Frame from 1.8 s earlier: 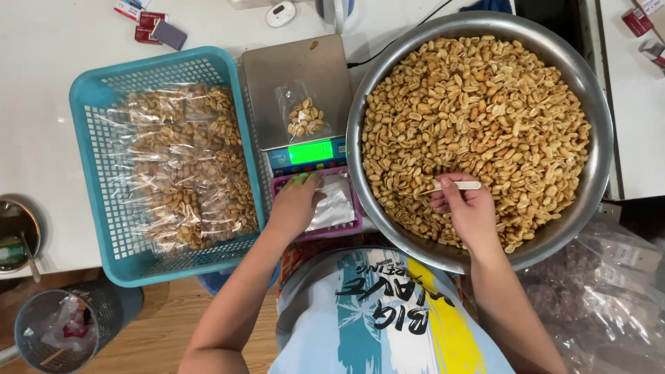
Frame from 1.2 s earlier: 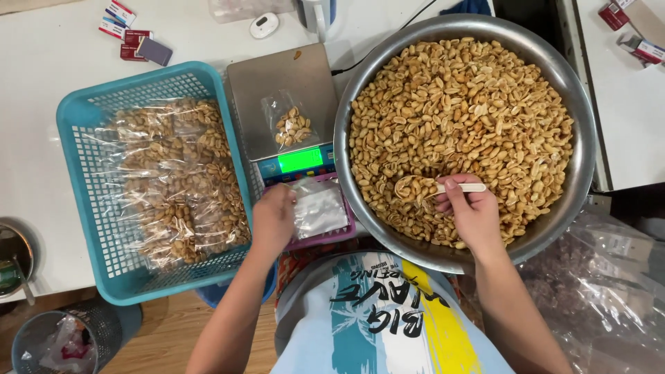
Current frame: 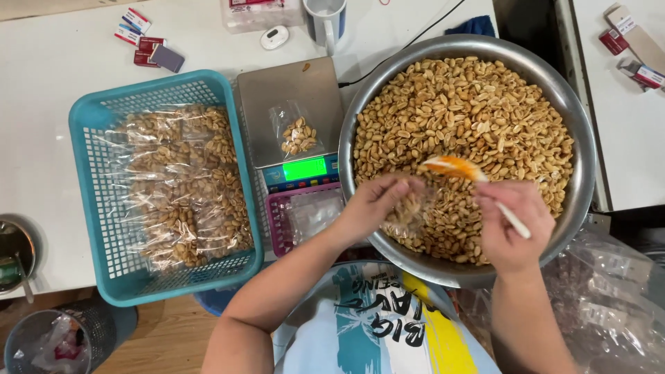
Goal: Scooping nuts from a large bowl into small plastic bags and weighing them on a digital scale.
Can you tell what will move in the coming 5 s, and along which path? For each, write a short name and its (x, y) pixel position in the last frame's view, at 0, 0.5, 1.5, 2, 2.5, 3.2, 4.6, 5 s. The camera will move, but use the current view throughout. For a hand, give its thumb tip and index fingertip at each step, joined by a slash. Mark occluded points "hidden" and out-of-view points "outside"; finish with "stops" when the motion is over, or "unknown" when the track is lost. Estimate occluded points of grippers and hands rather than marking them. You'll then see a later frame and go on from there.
small plastic spoon: (480, 185) (468, 189) (442, 193) (466, 213) (431, 212) (434, 202) (440, 204) (448, 201)
small clear bag of nuts: (296, 133) (296, 133) (178, 226) (171, 251) (176, 247) stops
small clear bag of nuts: (405, 208) (376, 175) (291, 130) stops
small clear bag of nuts: hidden hidden hidden hidden hidden (312, 207) (348, 245) (353, 233)
left hand: (405, 189)/(422, 190) (359, 161)/(372, 166) (165, 228)/(180, 222) (199, 241)/(148, 252) (321, 217)/(315, 198) (312, 204)/(315, 212) (339, 240)/(340, 242) (353, 225)/(353, 226)
right hand: (485, 197)/(480, 191) (476, 194)/(471, 189) (449, 198)/(446, 191) (469, 210)/(474, 212) (431, 204)/(427, 210) (445, 193)/(436, 196) (451, 197)/(442, 196) (462, 194)/(451, 194)

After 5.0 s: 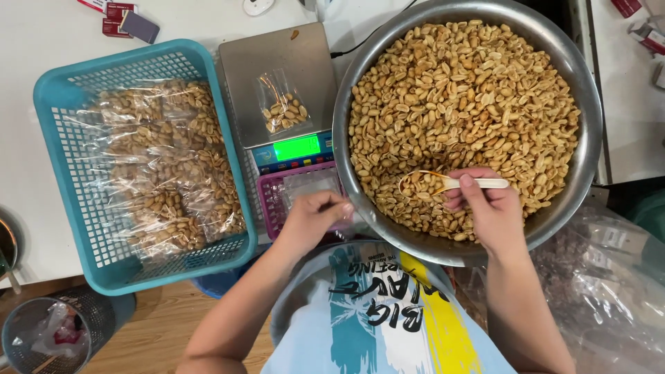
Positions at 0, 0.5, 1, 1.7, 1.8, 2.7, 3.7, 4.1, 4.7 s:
small plastic spoon: (451, 183) (467, 182) (500, 184) (466, 182) (467, 182) (432, 201) (441, 189) (463, 181) (502, 170)
small clear bag of nuts: (281, 107) (281, 107) (281, 107) (215, 91) (172, 128) hidden hidden hidden hidden
small clear bag of nuts: (351, 218) (396, 190) (424, 189) (293, 104) stops
small clear bag of nuts: hidden hidden hidden hidden hidden hidden (323, 204) (385, 197) (354, 138)
left hand: (352, 210)/(352, 211) (398, 175)/(399, 173) (429, 184)/(436, 178) (200, 106)/(208, 92) (159, 146)/(164, 134) (322, 199)/(319, 179) (331, 209)/(323, 212) (378, 195)/(370, 195) (347, 134)/(354, 142)
right hand: (466, 175)/(454, 174) (480, 174)/(467, 173) (525, 242)/(500, 205) (479, 190)/(478, 181) (481, 187)/(479, 179) (431, 197)/(433, 199) (453, 178)/(444, 179) (476, 171)/(463, 171) (513, 182)/(509, 172)

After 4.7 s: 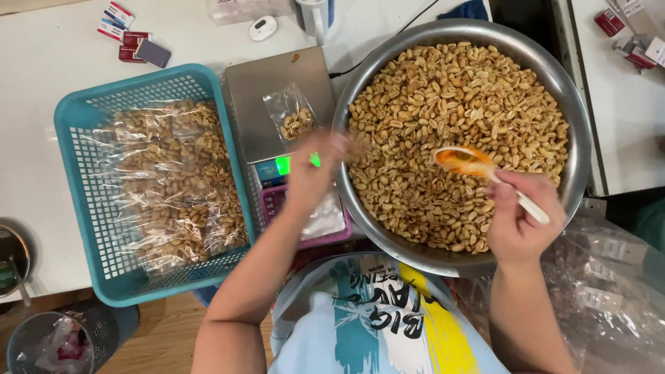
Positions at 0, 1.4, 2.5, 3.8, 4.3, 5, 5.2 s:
small plastic spoon: (492, 176) (468, 184) (441, 192) (423, 194) (436, 194) (481, 185) (476, 189)
small clear bag of nuts: (292, 117) (389, 195) (342, 195) (283, 122) stops
small clear bag of nuts: (351, 148) (297, 121) (297, 121) (268, 117) (305, 149) (393, 195) (313, 131)
left hand: (344, 143)/(351, 151) (385, 213)/(391, 170) (355, 208)/(344, 170) (255, 113)/(243, 109) (331, 191)/(298, 135) (392, 193)/(402, 191) (303, 110)/(296, 99)
right hand: (503, 186)/(498, 177) (481, 188)/(476, 184) (450, 188)/(442, 187) (424, 192)/(420, 193) (446, 188)/(436, 187) (489, 203)/(486, 198) (481, 203)/(481, 196)

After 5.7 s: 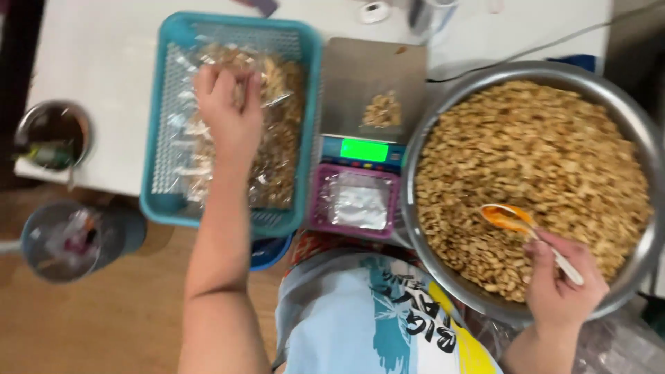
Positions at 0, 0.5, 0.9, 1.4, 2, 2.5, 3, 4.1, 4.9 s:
small plastic spoon: (531, 233) (510, 221) (482, 239) (478, 219) (489, 228) (482, 228) (480, 229) (486, 229) (496, 226)
small clear bag of nuts: (265, 83) (226, 188) hidden hidden hidden hidden hidden hidden hidden
small clear bag of nuts: hidden hidden hidden hidden (362, 202) (376, 260) (362, 254) (366, 220) (376, 207)
left hand: (253, 74)/(250, 80) (246, 203)/(241, 196) (284, 182)/(267, 171) (368, 191)/(370, 193) (360, 202)/(361, 207) (373, 263)/(367, 268) (359, 245)/(365, 251) (371, 224)/(369, 224) (374, 202)/(375, 203)
right hand: (540, 242)/(542, 235) (517, 228)/(516, 219) (481, 235)/(487, 240) (490, 210)/(483, 209) (506, 224)/(496, 222) (494, 223)/(486, 221) (490, 227)/(481, 222) (478, 235)/(480, 235) (507, 223)/(500, 219)

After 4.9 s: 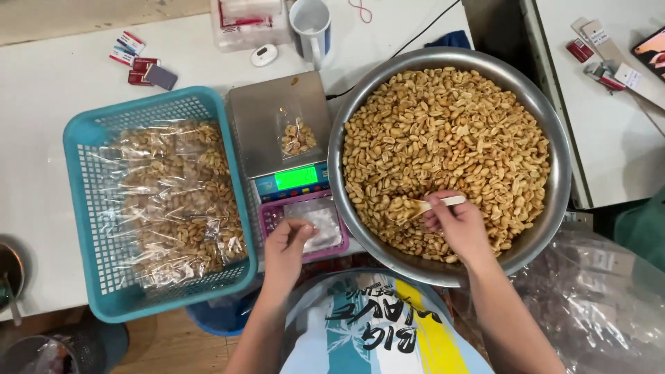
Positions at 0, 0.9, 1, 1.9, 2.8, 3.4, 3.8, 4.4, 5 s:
small plastic spoon: (428, 206) (419, 202) (432, 199) (421, 210) (407, 234) (414, 234) (427, 209) (407, 203) (396, 215)
small clear bag of nuts: (296, 134) (296, 134) (296, 134) (250, 103) (379, 191) (392, 203) (365, 203) (288, 138) (288, 138)
small clear bag of nuts: (315, 229) (393, 213) (399, 207) (287, 137) (287, 137) (287, 137) (287, 137) (244, 99) (292, 173)
left hand: (310, 225)/(313, 225) (405, 215)/(407, 189) (411, 217)/(409, 193) (247, 99)/(232, 83) (392, 207)/(388, 182) (396, 205)/(395, 196) (371, 190)/(376, 184) (240, 102)/(221, 85) (297, 175)/(285, 156)
right hand: (435, 200)/(429, 198) (425, 210)/(414, 206) (439, 211)/(428, 206) (424, 210)/(420, 206) (401, 226)/(394, 217) (414, 228)/(400, 205) (428, 208)/(418, 187) (406, 207)/(405, 203) (399, 212)/(395, 213)

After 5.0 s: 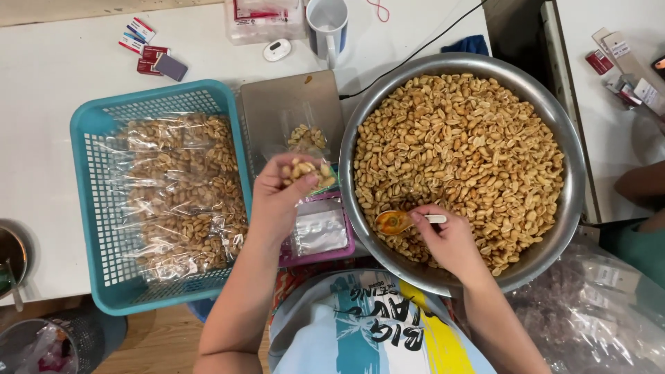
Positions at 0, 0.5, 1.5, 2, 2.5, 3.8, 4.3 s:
small plastic spoon: (410, 220) (474, 208) (445, 221) (435, 211) (435, 217) (429, 235) (435, 243)
small clear bag of nuts: (306, 135) (306, 135) (251, 108) (174, 239) (181, 231) hidden hidden
small clear bag of nuts: (309, 173) (385, 214) (300, 137) stops
left hand: (315, 176)/(303, 156) (382, 232)/(390, 194) (253, 108)/(248, 100) (170, 232)/(176, 231) (208, 229)/(191, 221) (320, 292)/(315, 272) (305, 289)/(305, 275)
right hand: (413, 217)/(410, 219) (482, 213)/(478, 203) (449, 233)/(448, 223) (441, 216)/(438, 208) (440, 225)/(440, 214) (427, 231)/(429, 235) (435, 240)/(435, 244)

